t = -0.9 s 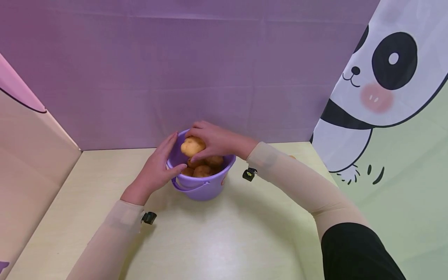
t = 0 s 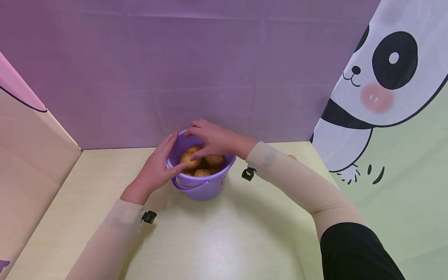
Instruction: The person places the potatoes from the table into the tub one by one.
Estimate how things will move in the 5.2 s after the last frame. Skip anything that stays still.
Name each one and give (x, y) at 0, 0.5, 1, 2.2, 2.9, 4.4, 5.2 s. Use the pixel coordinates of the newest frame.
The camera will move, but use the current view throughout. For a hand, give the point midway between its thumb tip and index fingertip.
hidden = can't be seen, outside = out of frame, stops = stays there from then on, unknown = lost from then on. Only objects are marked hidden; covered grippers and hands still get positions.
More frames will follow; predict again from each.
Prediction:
yellow-brown potato: (293, 158) (293, 158) (293, 158) (293, 158) (293, 158) (286, 165) (283, 162)
right hand: (183, 149) (193, 144) (218, 143) (261, 152) (275, 156) (279, 159) (275, 156)

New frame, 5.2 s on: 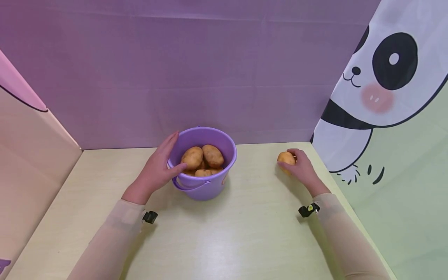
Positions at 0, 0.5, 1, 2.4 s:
yellow-brown potato: (286, 162) (278, 157) (270, 151) (243, 138)
right hand: (276, 156) (266, 150) (259, 146) (232, 134)

